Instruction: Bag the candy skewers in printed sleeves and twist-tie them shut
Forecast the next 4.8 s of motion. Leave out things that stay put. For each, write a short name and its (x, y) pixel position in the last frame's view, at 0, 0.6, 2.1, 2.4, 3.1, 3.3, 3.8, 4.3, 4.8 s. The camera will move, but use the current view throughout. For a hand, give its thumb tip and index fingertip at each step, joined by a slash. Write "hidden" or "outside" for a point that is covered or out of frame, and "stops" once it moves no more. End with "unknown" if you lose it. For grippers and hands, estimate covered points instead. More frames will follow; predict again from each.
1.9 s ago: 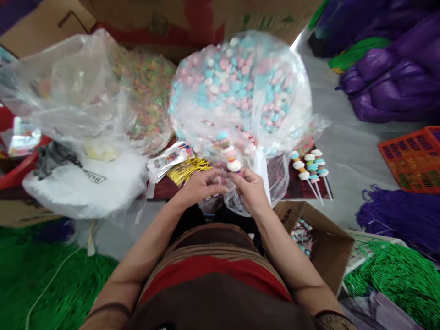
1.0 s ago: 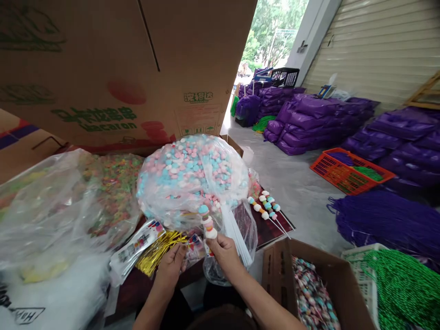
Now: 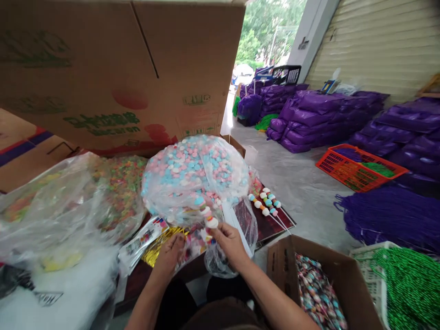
pastel candy skewer: (207, 214) (219, 233) (223, 236) (222, 239) (215, 234) (215, 232) (205, 239) (192, 240) (189, 245)
clear printed sleeve: (194, 244) (187, 238) (190, 244) (189, 244) (186, 242) (181, 239) (172, 239) (162, 224) (171, 225)
left hand: (183, 229)/(182, 240) (175, 234)/(170, 238) (182, 233)/(178, 241) unknown
right hand: (212, 225)/(214, 234) (235, 239)/(229, 240) (240, 234)/(237, 234) (239, 234)/(236, 235) (231, 238)/(229, 238) (229, 239)/(227, 239) (221, 250)/(217, 249) (210, 252)/(208, 254) (205, 253)/(204, 256)

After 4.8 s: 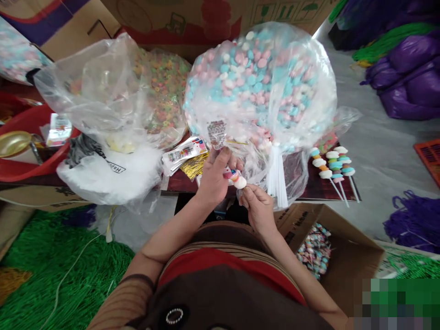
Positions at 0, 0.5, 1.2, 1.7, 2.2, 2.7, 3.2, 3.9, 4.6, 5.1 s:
pastel candy skewer: (232, 173) (231, 167) (219, 165) (222, 160) (219, 170) (215, 167) (216, 169) (217, 170) (218, 164) (217, 170)
clear printed sleeve: (220, 144) (217, 133) (199, 147) (199, 138) (192, 147) (191, 148) (194, 140) (193, 152) (190, 141) (193, 151)
left hand: (233, 143)/(226, 158) (234, 168)/(237, 164) (218, 144)/(217, 148) (184, 142)/(198, 129) (187, 130)/(195, 130) (187, 133)/(199, 138) (214, 150)/(221, 158) (192, 136)/(198, 143) (204, 163)/(213, 146) (203, 142)/(206, 149)
right hand: (245, 186)/(239, 188) (244, 184)/(237, 192) (236, 190)/(231, 187) (241, 191)/(235, 192) (245, 192)/(239, 189) (243, 194)/(236, 200) (236, 189)/(231, 192) (242, 191)/(240, 192) (239, 188)/(235, 191) (240, 189)/(236, 193)

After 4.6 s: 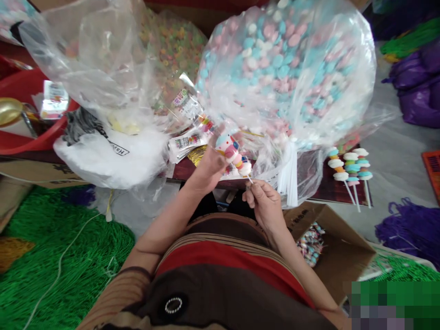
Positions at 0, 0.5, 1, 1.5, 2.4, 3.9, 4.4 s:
pastel candy skewer: (234, 155) (230, 161) (231, 163) (230, 162) (225, 159) (242, 141) (240, 144)
clear printed sleeve: (208, 126) (207, 138) (211, 141) (216, 138) (211, 141) (239, 126) (247, 121)
left hand: (225, 153)/(231, 134) (220, 129)/(222, 137) (231, 136)/(229, 148) (248, 158)/(243, 166) (223, 127)/(224, 145) (241, 159)/(243, 150) (241, 157)/(236, 161)
right hand: (252, 182)/(245, 184) (252, 183)/(246, 187) (248, 186)/(245, 187) (245, 186)/(241, 183) (245, 186)/(237, 187) (244, 178)/(239, 176) (242, 182)/(235, 184)

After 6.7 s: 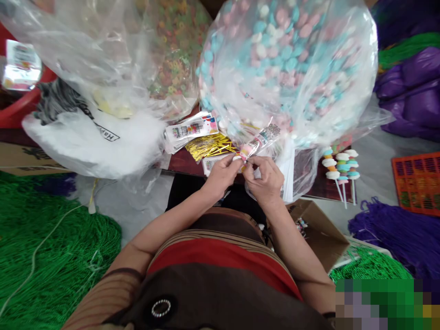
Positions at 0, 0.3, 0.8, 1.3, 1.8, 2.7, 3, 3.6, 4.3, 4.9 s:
clear printed sleeve: (258, 142) (255, 138) (252, 138) (251, 140) (248, 138) (248, 140) (246, 142) (253, 146) (251, 141) (246, 148)
left hand: (243, 159)/(243, 161) (244, 155)/(243, 163) (248, 157)/(243, 159) (243, 160)/(242, 154) (239, 158)/(238, 165) (240, 160)/(241, 158) (240, 158)/(240, 156) (242, 159)/(240, 153) (243, 160)/(246, 151) (239, 161)/(241, 149)
right hand: (252, 162)/(245, 163) (254, 160)/(249, 160) (251, 159)/(247, 156) (251, 160)/(246, 160) (252, 161)/(248, 161) (246, 161)/(242, 159) (244, 162)/(240, 159) (247, 165)/(243, 167) (245, 163)/(245, 157) (246, 169)/(241, 168)

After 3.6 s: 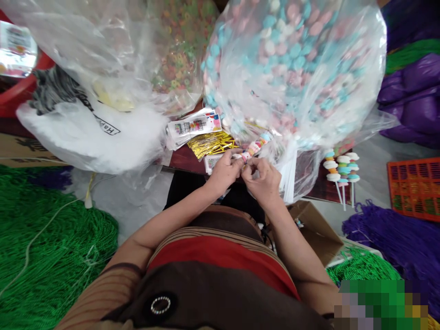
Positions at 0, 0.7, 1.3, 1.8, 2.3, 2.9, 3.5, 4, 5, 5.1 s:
pastel candy skewer: (252, 149) (251, 145) (247, 150) (248, 147) (251, 152) (257, 135) (238, 139) (233, 139) (216, 143) (216, 143)
clear printed sleeve: (256, 146) (254, 140) (250, 147) (250, 144) (255, 148) (262, 129) (236, 133) (229, 132) (216, 143) (216, 143)
left hand: (245, 158)/(243, 152) (246, 159)/(249, 151) (242, 160)/(244, 148) (249, 164)/(251, 155) (243, 162)/(243, 146) (247, 148)/(241, 147) (237, 158)/(237, 165) (232, 114)/(233, 110) (209, 112)/(224, 120) (214, 112)/(229, 118)
right hand: (250, 164)/(246, 166) (247, 162)/(247, 156) (248, 168)/(244, 167) (248, 162)/(248, 158) (248, 168)/(244, 171) (232, 165)/(231, 162) (248, 157)/(243, 159) (246, 162)/(242, 160) (244, 167)/(236, 163) (234, 174)/(225, 179)

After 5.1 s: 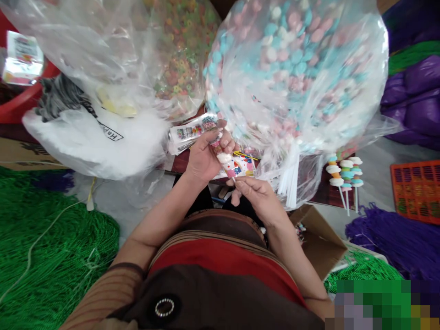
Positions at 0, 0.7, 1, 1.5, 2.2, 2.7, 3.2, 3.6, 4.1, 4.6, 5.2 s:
pastel candy skewer: (219, 149) (239, 141) (244, 136) (238, 145) (269, 174) (268, 176) (273, 175) (271, 172) (224, 137) stops
clear printed sleeve: (219, 149) (238, 140) (244, 137) (238, 143) (272, 172) (270, 174) (275, 173) (274, 171) (225, 135) stops
gold twist tie: hidden hidden hidden hidden hidden hidden hidden hidden (240, 150) (244, 149) (253, 149)
left hand: (217, 119)/(231, 125) (248, 167)/(232, 176) (234, 145)/(236, 149) (251, 160)/(239, 172) (258, 188)/(251, 189) (255, 185)/(249, 189) (254, 185)/(252, 183) (255, 183)/(248, 187) (227, 149)/(223, 160) stops
right hand: (237, 180)/(228, 185) (243, 174)/(239, 180) (242, 175)/(239, 184) (236, 181)/(232, 194) (268, 163)/(267, 161) (276, 159)/(271, 160) (282, 158)/(281, 163) (281, 167)/(278, 161) (248, 153)/(244, 151) (251, 150)/(248, 150) (260, 150)/(257, 150)

